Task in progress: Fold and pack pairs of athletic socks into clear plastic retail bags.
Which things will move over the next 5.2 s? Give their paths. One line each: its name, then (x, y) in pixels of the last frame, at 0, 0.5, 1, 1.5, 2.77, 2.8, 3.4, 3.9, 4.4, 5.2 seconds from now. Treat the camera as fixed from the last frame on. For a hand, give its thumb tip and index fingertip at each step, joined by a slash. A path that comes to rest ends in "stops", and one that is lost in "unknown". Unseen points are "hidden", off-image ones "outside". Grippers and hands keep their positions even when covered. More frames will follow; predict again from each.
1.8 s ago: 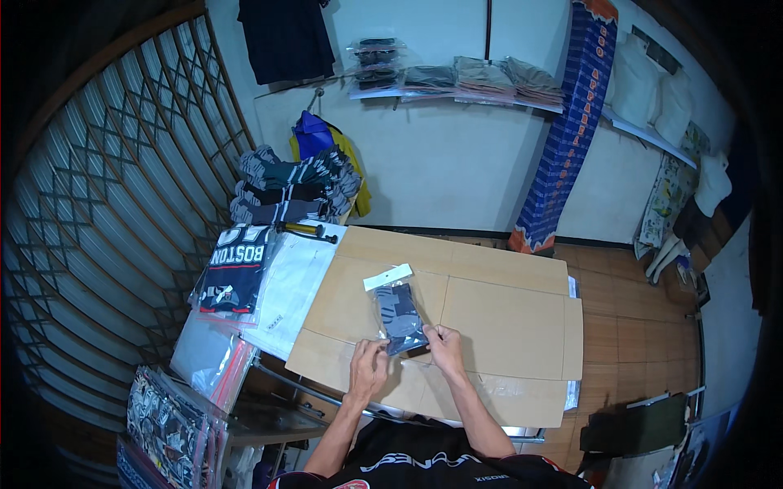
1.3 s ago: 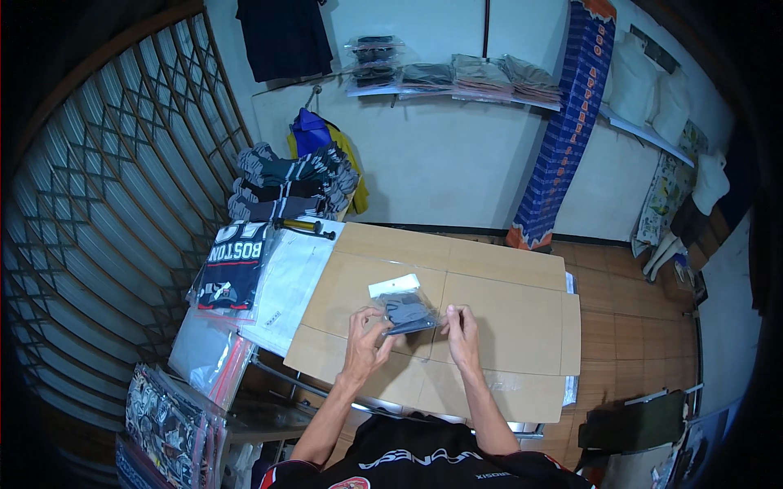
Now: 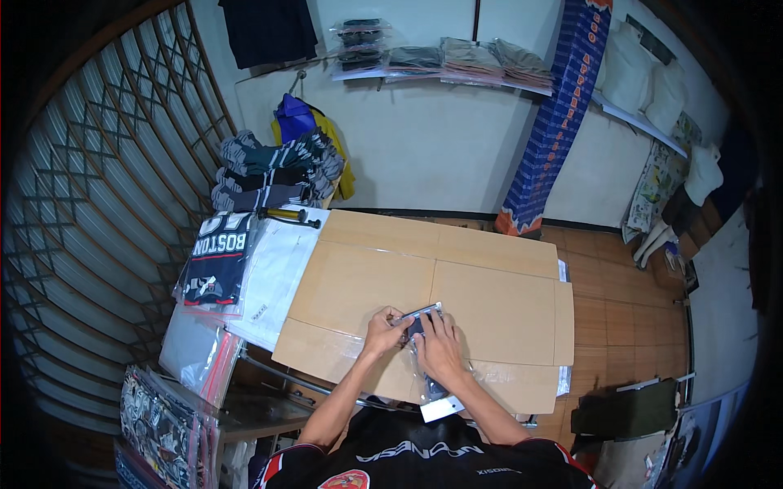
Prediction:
bagged pair of dark grey socks: (429, 362) (430, 362) (425, 363) (429, 363) (352, 413) (344, 420) outside outside outside outside
left hand: (411, 317)/(402, 318) (407, 314)/(397, 319) (380, 316)/(372, 319) (400, 315)/(402, 307) (303, 395)/(297, 384) (295, 405)/(288, 395) outside unknown
right hand: (417, 337)/(426, 314) (414, 341)/(420, 317) (413, 342)/(419, 317) (412, 341)/(419, 317) (329, 385)/(326, 377) (320, 394)/(318, 388) outside unknown

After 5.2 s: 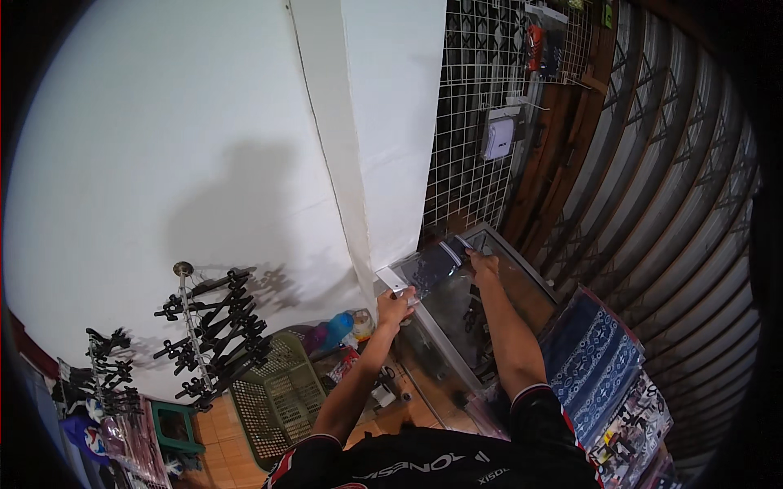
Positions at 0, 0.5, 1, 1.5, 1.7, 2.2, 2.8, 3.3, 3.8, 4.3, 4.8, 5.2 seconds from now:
left hand: (413, 288)/(409, 290) (401, 294)/(397, 297) (370, 393)/(368, 393) (312, 471)/(321, 474) (315, 475)/(317, 478) (310, 456)/(312, 459) (425, 472)/(424, 470) outside unknown
right hand: (467, 252)/(478, 260) (458, 251)/(485, 250) (416, 259)/(448, 241) (389, 276)/(419, 256) (354, 363)/(370, 346) outside outside unknown

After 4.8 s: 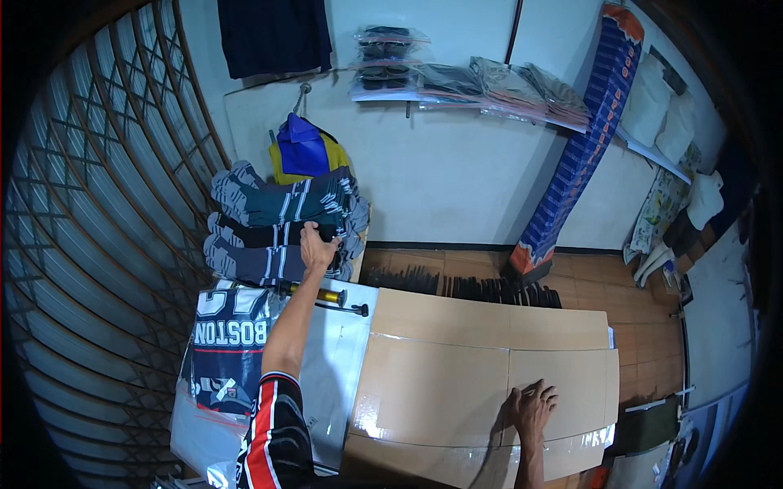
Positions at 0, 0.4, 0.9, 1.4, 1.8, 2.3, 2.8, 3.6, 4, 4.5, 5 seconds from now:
pair of black socks with grey soles: (279, 233) (274, 233) (276, 233) (263, 222) (205, 208) (374, 400) (447, 421) (495, 407) (495, 404) (494, 405) (487, 408)
left hand: (336, 239)/(316, 226) (323, 236)/(310, 229) (323, 239)/(321, 221) (262, 215)/(254, 199) (173, 189)/(167, 176) (355, 385)/(360, 353) (483, 412)/(476, 391) (452, 432)/(445, 415) (529, 405)/(530, 392) (526, 405)/(527, 376) (521, 406)/(518, 383)

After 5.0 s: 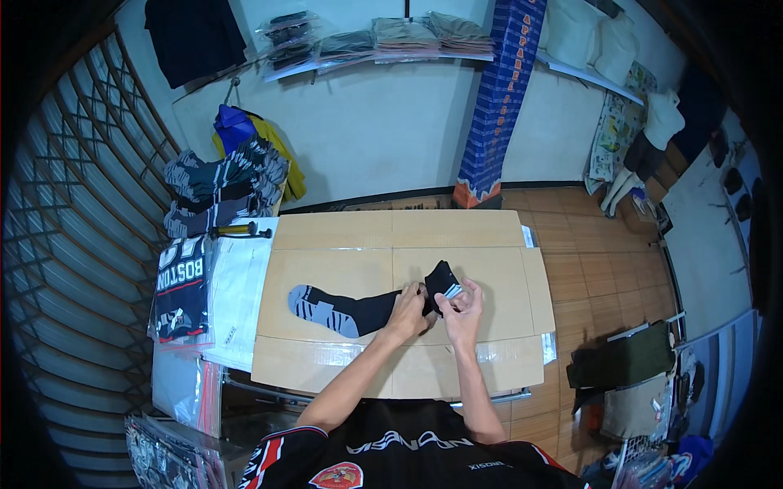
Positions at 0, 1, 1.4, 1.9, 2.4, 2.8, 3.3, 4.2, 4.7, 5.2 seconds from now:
pair of black socks with grey soles: (379, 309) (364, 313) (373, 309) (394, 307) (394, 311) stops
clear plastic bag with white header: hidden hidden hidden hidden hidden hidden hidden hidden (310, 483) (317, 465)
left hand: (432, 316)/(425, 292) (330, 314)/(287, 307) (359, 315)/(326, 298) (390, 327)/(391, 314) (361, 355)/(356, 341) (310, 412)/(304, 405) (286, 470)/(281, 468) (253, 470)/(253, 474) (291, 487)/(289, 485) (286, 484)/(290, 477)
right hand: (439, 295)/(461, 279) (405, 316)/(413, 290) (406, 317)/(418, 287) (404, 326)/(411, 289) (401, 338)/(411, 305) (342, 385)/(338, 378) (316, 445)/(312, 438) (331, 470)/(329, 462) (291, 478)/(297, 472) (331, 447)/(332, 447)

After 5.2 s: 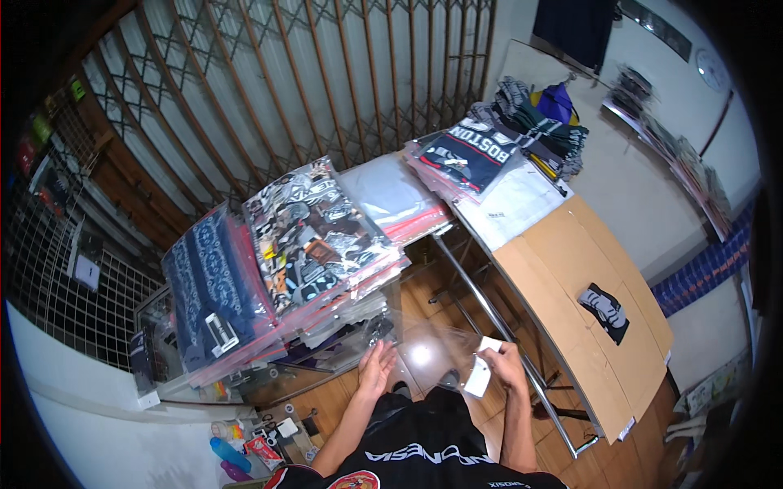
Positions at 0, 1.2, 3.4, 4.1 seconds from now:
pair of black socks with grey soles: (603, 313) (599, 312) (593, 335) (591, 336)
clear plastic bag with white header: (438, 355) (585, 264) stops
left hand: (381, 343)/(384, 341) (550, 285)/(552, 281) (571, 312)/(574, 305) (572, 303)/(571, 303)
right hand: (482, 351)/(478, 353) (588, 334)/(607, 315) (580, 352)/(596, 331) (577, 353)/(590, 331)

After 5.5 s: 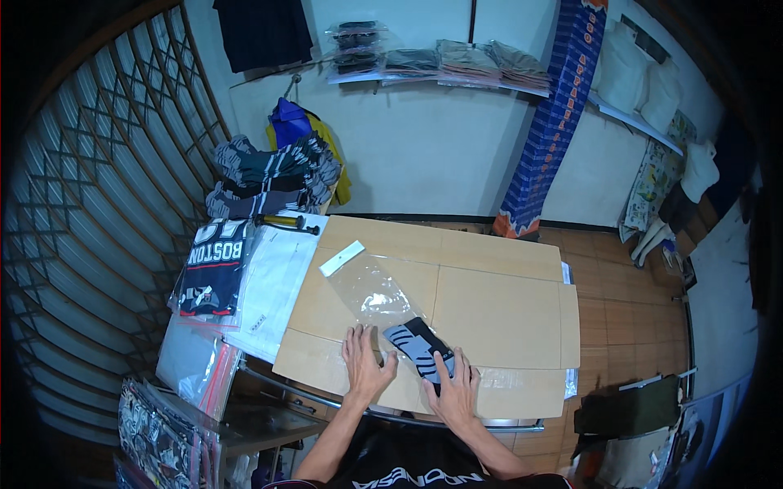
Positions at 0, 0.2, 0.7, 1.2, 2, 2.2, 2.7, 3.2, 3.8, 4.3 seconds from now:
pair of black socks with grey soles: (421, 350) (414, 342) (404, 328) (408, 319) (402, 298) stops
clear plastic bag with white header: (369, 291) (372, 288) (372, 287) (393, 284) (395, 276) (398, 279) (395, 277) (396, 279) (397, 281) (401, 285)
left hand: (393, 355)/(370, 327) (394, 355)/(371, 325) (394, 353)/(375, 322) (397, 349)/(387, 314) (396, 347)/(383, 309) (393, 347)/(380, 309) (394, 349)/(381, 308) (388, 348)/(378, 309) (381, 330)/(373, 314) (375, 328)/(378, 327)
right hand: (425, 384)/(438, 355) (420, 376)/(431, 347) (410, 363)/(423, 333) (405, 370)/(418, 344) (405, 353)/(411, 327) (406, 363)/(411, 336) (399, 347)/(407, 319) (406, 352)/(406, 334) (429, 327)/(435, 326) (434, 330)/(428, 330)

